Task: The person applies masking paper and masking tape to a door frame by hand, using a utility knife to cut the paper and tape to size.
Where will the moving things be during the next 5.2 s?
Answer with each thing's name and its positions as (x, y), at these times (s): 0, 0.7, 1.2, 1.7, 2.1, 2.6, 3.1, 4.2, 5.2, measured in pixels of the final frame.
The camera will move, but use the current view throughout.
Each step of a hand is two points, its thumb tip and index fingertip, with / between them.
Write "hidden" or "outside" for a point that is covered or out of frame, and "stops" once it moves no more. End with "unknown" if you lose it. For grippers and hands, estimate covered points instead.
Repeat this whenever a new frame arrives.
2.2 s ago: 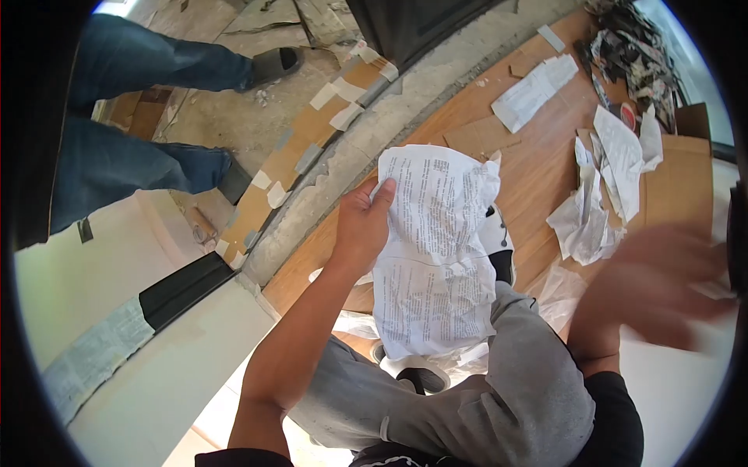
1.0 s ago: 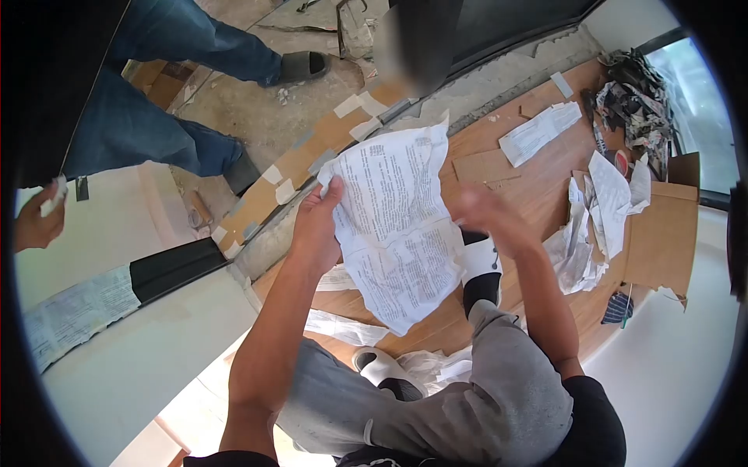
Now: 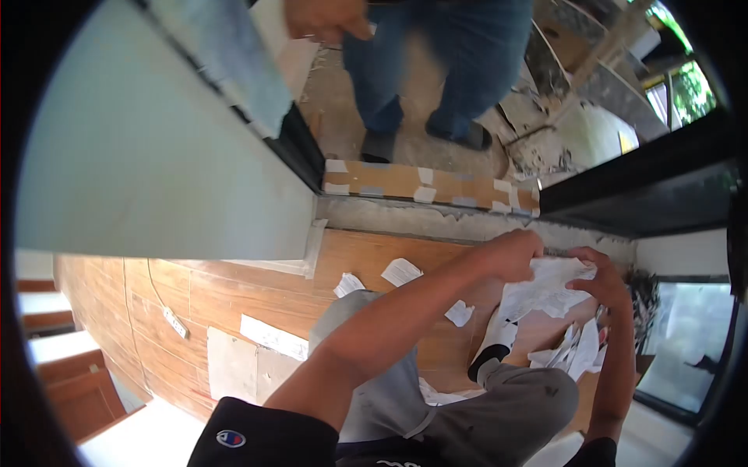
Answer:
crumpled printed paper sheet: (547, 287) (364, 171) (343, 167) (329, 143) (307, 157) (298, 167) (305, 164) (299, 167) (297, 166)
left hand: (529, 278)/(531, 262) (332, 131)/(325, 149) (297, 127)/(298, 120) (307, 116)/(298, 115) (294, 127)/(285, 117) (306, 109)/(311, 95) (298, 115)/(306, 106) (297, 112)/(301, 97) (294, 115)/(297, 100)
right hand: (569, 293)/(572, 252) (368, 155)/(371, 148) (351, 156)/(345, 159) (354, 155)/(349, 159) (326, 153)/(322, 157) (322, 167)/(315, 170) (325, 157)/(322, 159) (320, 162)/(321, 165) (323, 162)/(321, 167)

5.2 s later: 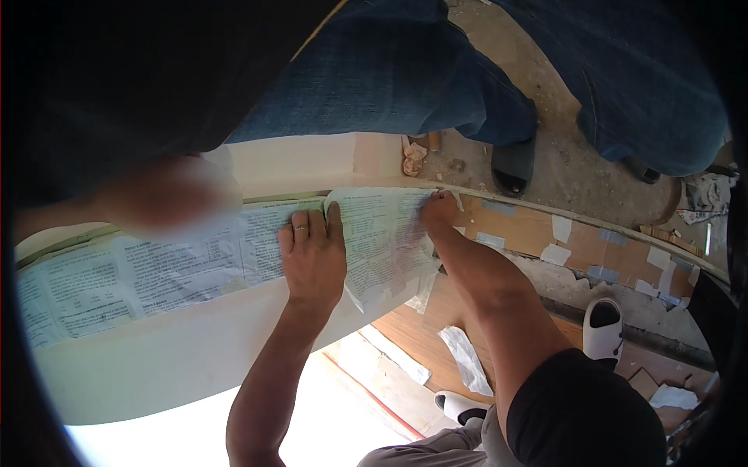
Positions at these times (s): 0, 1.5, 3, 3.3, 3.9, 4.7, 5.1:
crumpled printed paper sheet: (379, 243) (372, 243) (377, 244) (376, 244) (381, 237) (395, 272) (385, 266)
left hand: (329, 235)/(329, 207) (337, 234)/(335, 206) (332, 234)/(334, 206) (330, 233)/(332, 201) (342, 250)/(335, 204) (365, 278)/(350, 269) (359, 291)/(346, 283)
right hand: (434, 193)/(435, 197) (411, 205)/(419, 194) (428, 189)/(438, 180) (421, 200)/(423, 190) (424, 211)/(429, 197) (394, 252)/(393, 237) (399, 202)/(398, 203)

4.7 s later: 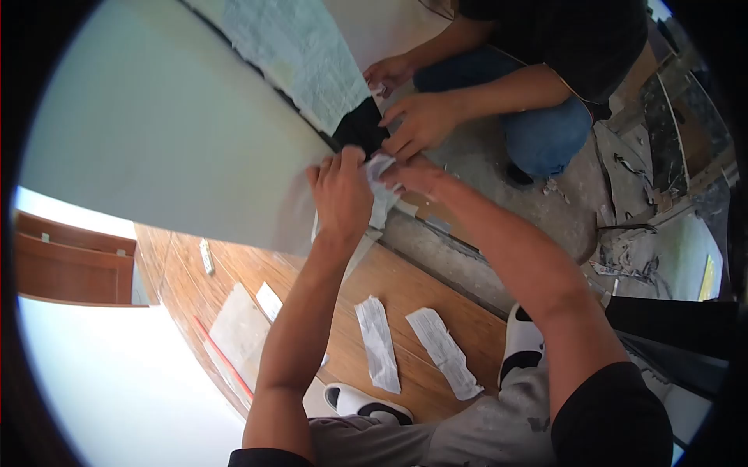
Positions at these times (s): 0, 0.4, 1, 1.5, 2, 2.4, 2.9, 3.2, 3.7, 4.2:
crumpled printed paper sheet: (381, 189) (375, 179) (383, 181) (377, 167) (370, 167) (368, 165) (372, 166) (366, 168) stops
left hand: (360, 176)/(358, 155) (349, 184)/(340, 171) (338, 189)/(335, 188) (348, 186)/(339, 189) (333, 190)/(332, 193) (356, 180)/(339, 170) (337, 171)/(332, 177) (333, 168)/(330, 179) (326, 165)/(324, 178) (322, 168)/(319, 178)
right hand: (382, 176)/(380, 168) (411, 136)/(402, 141) (403, 142)/(403, 135) (390, 137)/(398, 131) (384, 132)/(399, 131) (377, 133)/(393, 120) (378, 128)/(392, 122) (370, 129)/(382, 115) (369, 141)/(381, 128) (364, 146)/(390, 119)

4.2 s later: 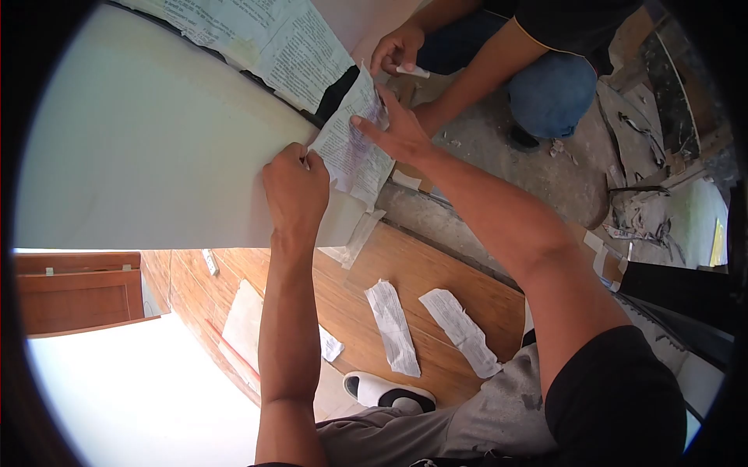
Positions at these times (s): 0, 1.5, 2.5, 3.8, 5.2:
crumpled printed paper sheet: (354, 145) (363, 125) (368, 137) (388, 122) (390, 113)
left hand: (308, 151)/(307, 162) (359, 90)/(358, 59) (355, 91)/(359, 60) (359, 133)/(378, 88) (382, 126)/(373, 93)
right hand: (353, 121)/(379, 89) (374, 113)/(387, 103) (408, 148)/(406, 158) (413, 180)/(412, 182) (418, 140)/(413, 131)

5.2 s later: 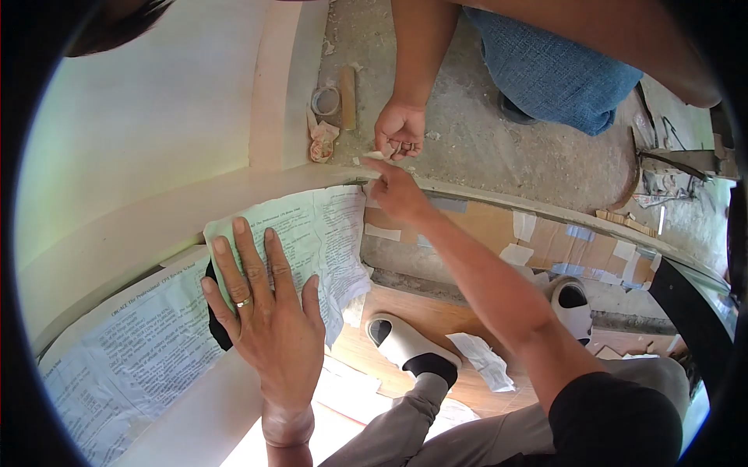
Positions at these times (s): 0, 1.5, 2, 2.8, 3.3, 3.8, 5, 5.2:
crumpled printed paper sheet: (310, 251) (306, 250) (271, 268) (268, 269) (289, 260) stops
left hand: (308, 280)/(269, 238) (332, 294)/(270, 234) (346, 248)/(320, 202) (334, 245)/(307, 204) (309, 244)/(309, 199) (309, 253)/(314, 197) (307, 241)/(314, 200) (307, 241)/(314, 200)
right hand: (379, 178)/(367, 163) (357, 220)/(346, 201) (352, 222)/(342, 195) (350, 228)/(346, 204) (350, 211)/(354, 199) (353, 240)/(373, 217) (360, 225)/(363, 183) (360, 225)/(363, 184)

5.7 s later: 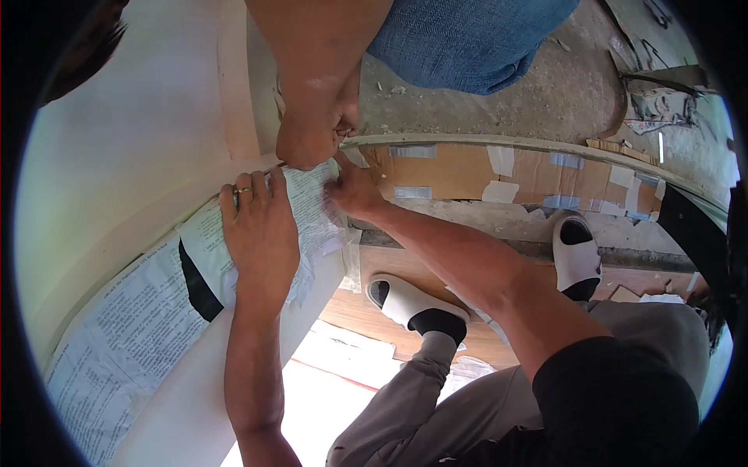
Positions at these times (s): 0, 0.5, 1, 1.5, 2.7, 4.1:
crumpled printed paper sheet: (269, 237) (269, 236) (267, 233) (261, 233) (275, 232) (265, 257)
left hand: (273, 209)/(271, 172) (273, 209)/(271, 172) (275, 212)/(270, 173) (270, 213)/(268, 176) (274, 213)/(268, 172) (269, 325)/(252, 338)
right hand: (331, 189)/(330, 148) (333, 191)/(331, 149) (350, 153)/(340, 132) (333, 142)/(332, 138) (358, 177)/(352, 166) (244, 232)/(224, 197)

